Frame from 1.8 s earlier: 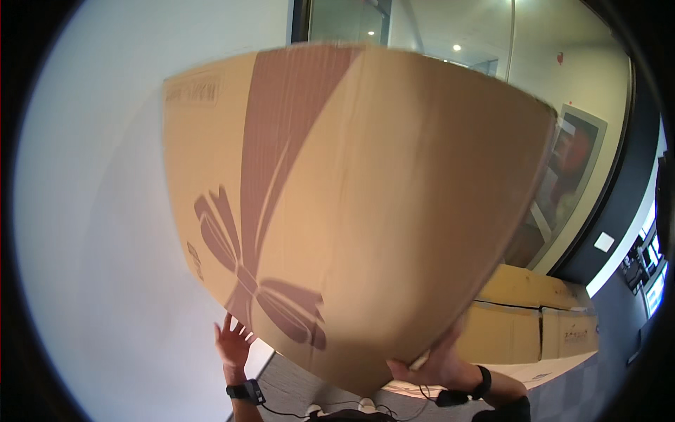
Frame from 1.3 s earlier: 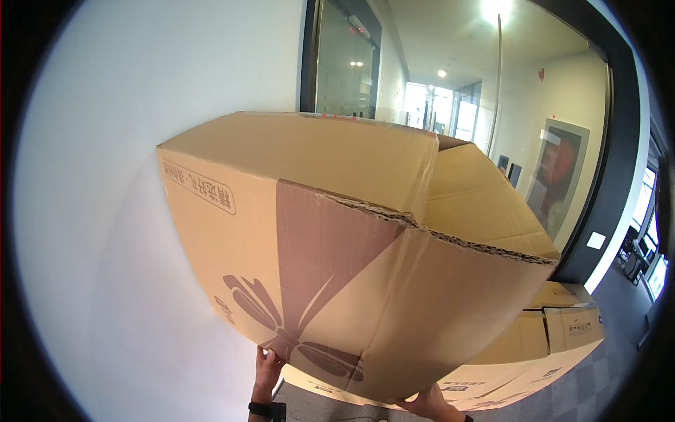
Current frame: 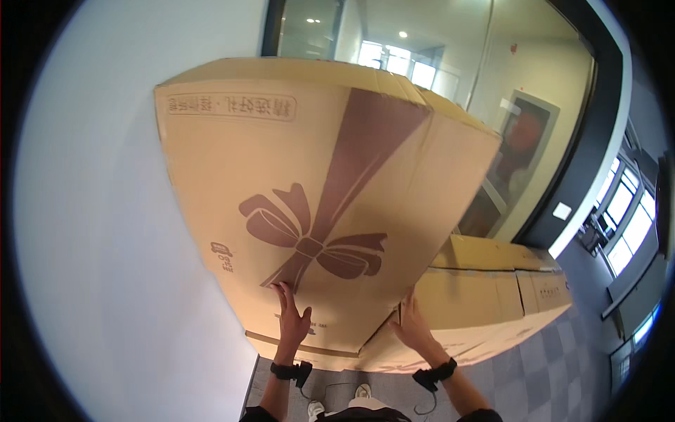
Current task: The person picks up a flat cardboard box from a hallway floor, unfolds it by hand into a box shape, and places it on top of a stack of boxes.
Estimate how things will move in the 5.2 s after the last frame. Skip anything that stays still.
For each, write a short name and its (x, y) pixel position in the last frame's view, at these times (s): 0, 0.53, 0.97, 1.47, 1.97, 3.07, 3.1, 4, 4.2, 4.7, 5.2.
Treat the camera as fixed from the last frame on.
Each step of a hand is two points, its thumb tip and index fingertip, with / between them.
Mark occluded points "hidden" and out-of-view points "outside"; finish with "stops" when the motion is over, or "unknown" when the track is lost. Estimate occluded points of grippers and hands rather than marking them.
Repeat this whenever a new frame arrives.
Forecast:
large cardboard box with ribbon print: (316, 195) (309, 180) (309, 180) (309, 180) hidden hidden hidden hidden hidden hidden hidden
left hand: (312, 307)/(283, 280) (308, 328)/(296, 305) (417, 371)/(418, 363) (527, 345)/(528, 344) (574, 334)/(573, 338) (611, 303)/(610, 306) (613, 303)/(612, 306) (609, 294)/(608, 295) (621, 297)/(619, 297) (622, 288)/(621, 290) (618, 290)/(618, 291)
right hand: (396, 319)/(418, 286) (403, 346)/(406, 317) (493, 399)/(490, 389) (524, 412)/(523, 408) (564, 409)/(564, 408) (600, 372)/(600, 372) (600, 372)/(599, 372) (620, 349)/(618, 351) (618, 353)/(616, 355) (627, 337)/(625, 339) (629, 333)/(628, 335)

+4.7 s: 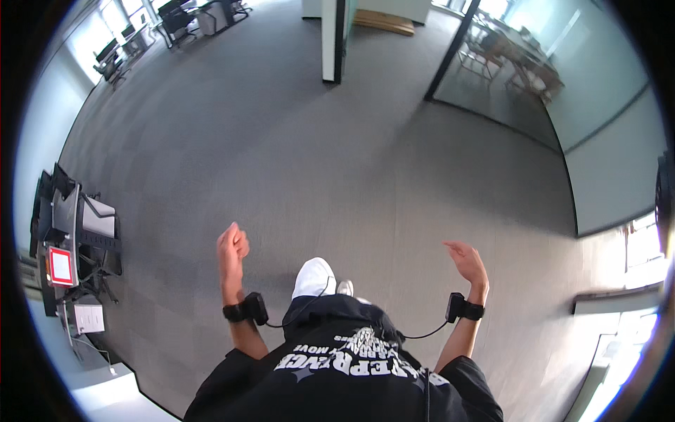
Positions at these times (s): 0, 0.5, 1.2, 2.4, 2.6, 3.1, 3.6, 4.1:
left hand: (235, 225)/(236, 246) (261, 139)/(260, 152) (313, 47)/(313, 51) outside/(373, 1) outside outside outside (411, 19)/(410, 20)
right hand: (451, 249)/(448, 243) (449, 184)/(445, 185) (437, 61)/(439, 69) (443, 17)/(440, 17) (440, 15)/(437, 15) (449, 18)/(446, 18) (441, 8)/(440, 9) (433, 30)/(431, 31)

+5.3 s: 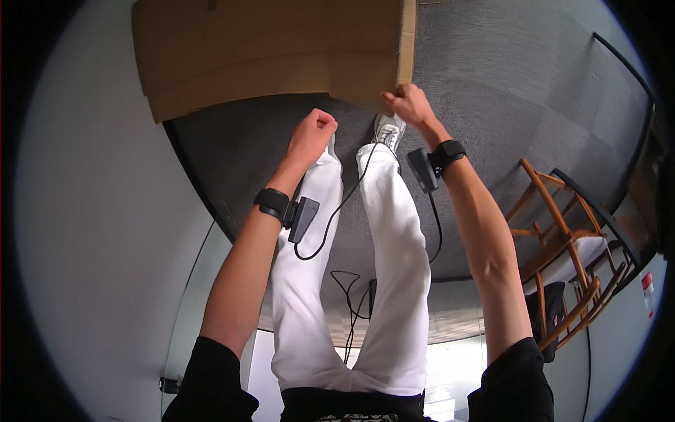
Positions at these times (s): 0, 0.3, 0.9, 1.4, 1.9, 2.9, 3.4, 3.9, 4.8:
foldable cardboard box with handling symbols: (276, 51) (268, 40) (302, 55) (249, 193) (339, 272) (337, 366) (317, 365) (299, 352) (314, 366)
left hand: (334, 122)/(331, 124) (295, 146)/(285, 145) (252, 185)/(271, 165) (141, 362)/(141, 334) unknown
right hand: (382, 94)/(390, 95) (398, 150)/(404, 156) (447, 276)/(417, 271) (490, 350)/(522, 354) outside (313, 403)/(328, 404) (304, 402)/(313, 402) (287, 389)/(293, 390) (306, 384)/(312, 384)

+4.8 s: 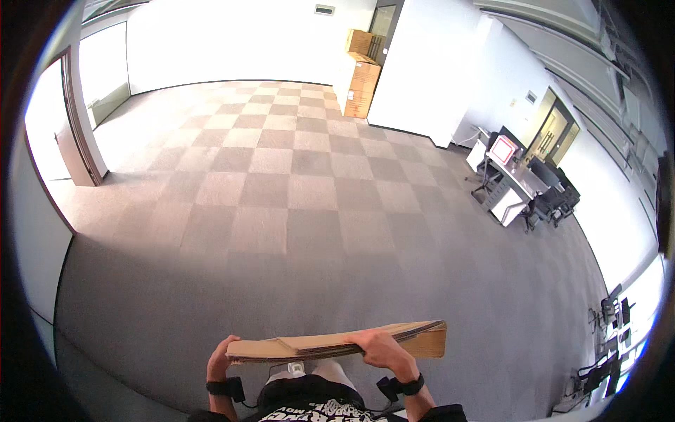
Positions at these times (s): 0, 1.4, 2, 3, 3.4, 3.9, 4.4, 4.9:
foldable cardboard box with handling symbols: (335, 345) (314, 149) (299, 129) (296, 85) (300, 82) stops
left hand: (234, 344)/(243, 343) (257, 158)/(264, 164) (248, 153)/(249, 155) (269, 98)/(267, 92) (279, 89)/(277, 84) (279, 76)/(281, 81) (286, 71)/(285, 72) (286, 77)/(285, 80)
right hand: (364, 347)/(347, 337) (330, 140)/(319, 136) (310, 113)/(303, 112) (307, 81)/(301, 79) (309, 79)/(304, 78) (309, 77)/(305, 75) (299, 78)/(296, 77) (295, 78)/(292, 74)

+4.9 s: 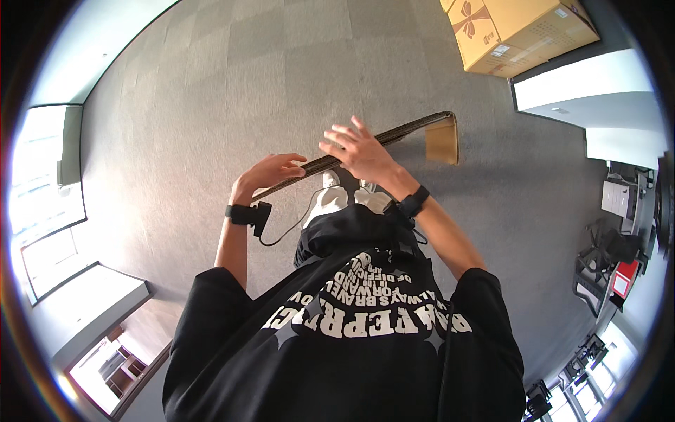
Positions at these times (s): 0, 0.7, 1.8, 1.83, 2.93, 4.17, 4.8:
foldable cardboard box with handling symbols: (353, 151) (355, 158) (353, 151) (351, 151) (349, 125) (376, 121) (358, 98)
left hand: (303, 172)/(303, 163) (289, 163)/(284, 170) (272, 144)/(269, 152) (271, 145)/(268, 153) (322, 208)/(317, 173) (312, 145)/(311, 142) (253, 105)/(250, 103)
right hand: (342, 157)/(324, 144) (395, 159)/(393, 143) (416, 149)/(407, 140) (414, 146)/(403, 136) (375, 77)/(390, 78) (450, 92)/(446, 92) (459, 106)/(457, 106)

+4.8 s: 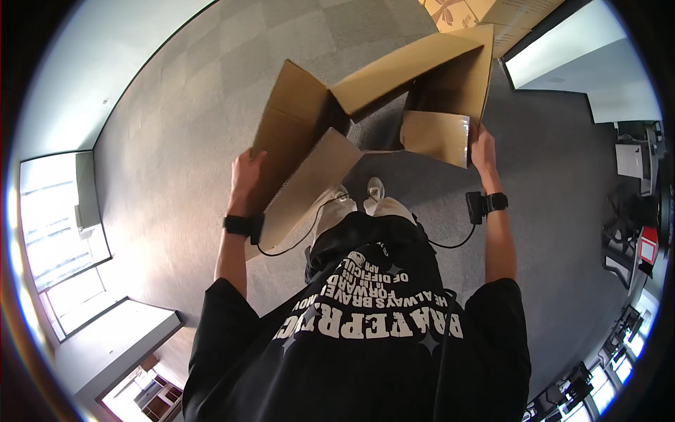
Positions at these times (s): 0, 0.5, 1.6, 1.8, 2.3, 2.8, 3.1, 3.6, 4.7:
foldable cardboard box with handling symbols: (369, 132) (338, 124) (336, 101) (341, 99) (353, 104) (357, 106) (353, 109) (351, 114) (349, 123)
left hand: (262, 151)/(259, 148) (228, 120)/(227, 118) (257, 166)/(256, 158) (287, 160)/(279, 157) (323, 167)/(329, 155) (323, 185)/(300, 148) (328, 196)/(321, 152) (353, 200)/(364, 160) (352, 197)/(365, 164)
right hand: (473, 124)/(471, 123) (468, 126)/(473, 131) (470, 150)/(469, 146) (443, 147)/(450, 137) (375, 162)/(375, 149) (419, 176)/(435, 175) (409, 181)/(431, 175) (405, 184)/(421, 176) (415, 184)/(427, 204)

